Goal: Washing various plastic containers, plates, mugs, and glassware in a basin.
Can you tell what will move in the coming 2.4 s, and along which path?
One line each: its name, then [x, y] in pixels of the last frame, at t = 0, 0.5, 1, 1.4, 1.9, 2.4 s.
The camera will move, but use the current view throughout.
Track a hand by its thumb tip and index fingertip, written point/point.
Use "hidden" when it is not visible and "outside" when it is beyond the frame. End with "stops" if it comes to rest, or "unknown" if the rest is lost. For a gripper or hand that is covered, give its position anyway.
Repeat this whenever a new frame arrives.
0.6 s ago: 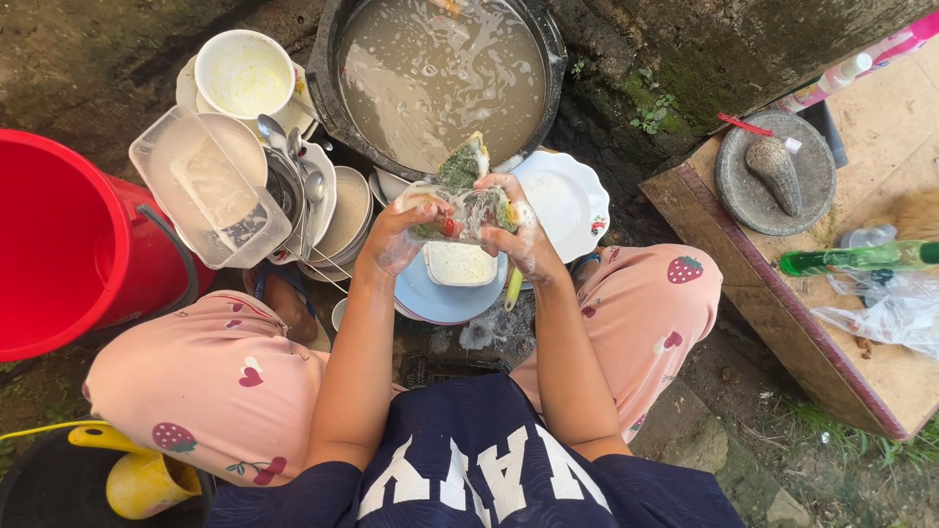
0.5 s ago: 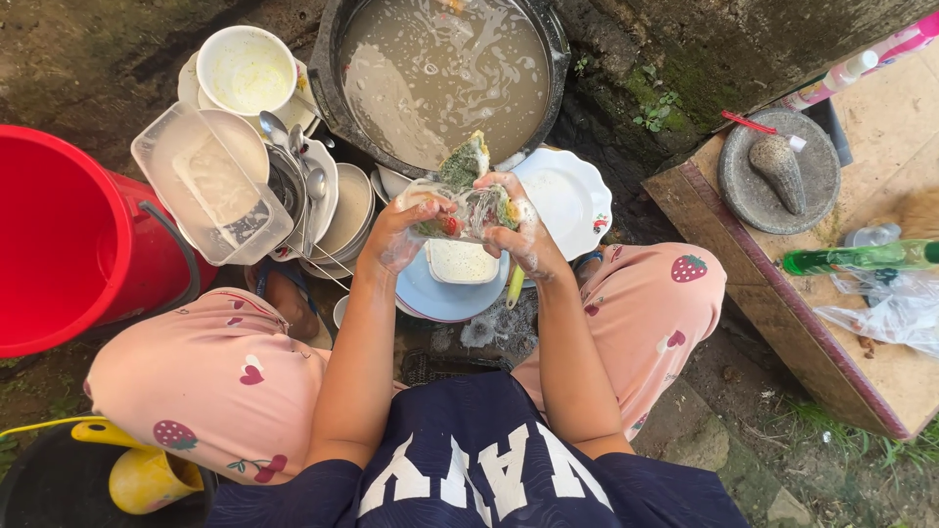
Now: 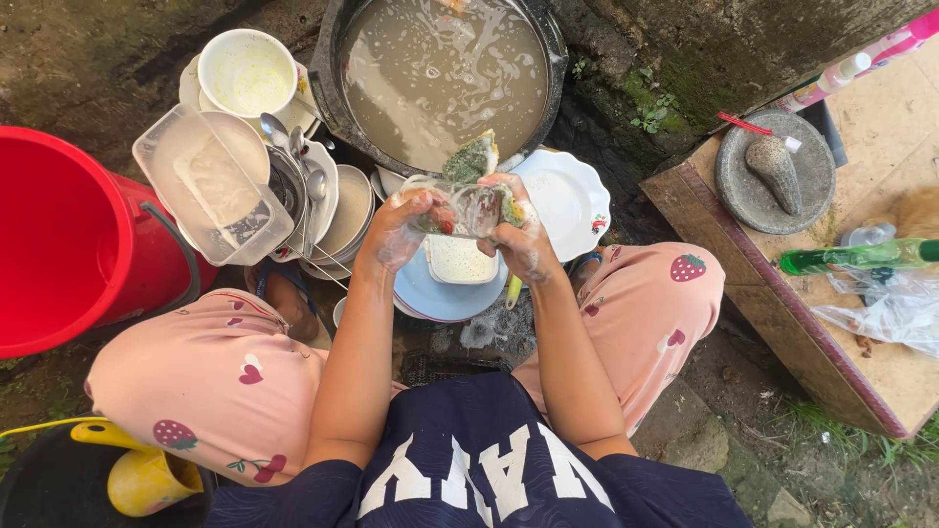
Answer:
right hand: [490, 234]/[484, 185] [491, 227]/[478, 183] [492, 220]/[478, 183] stops

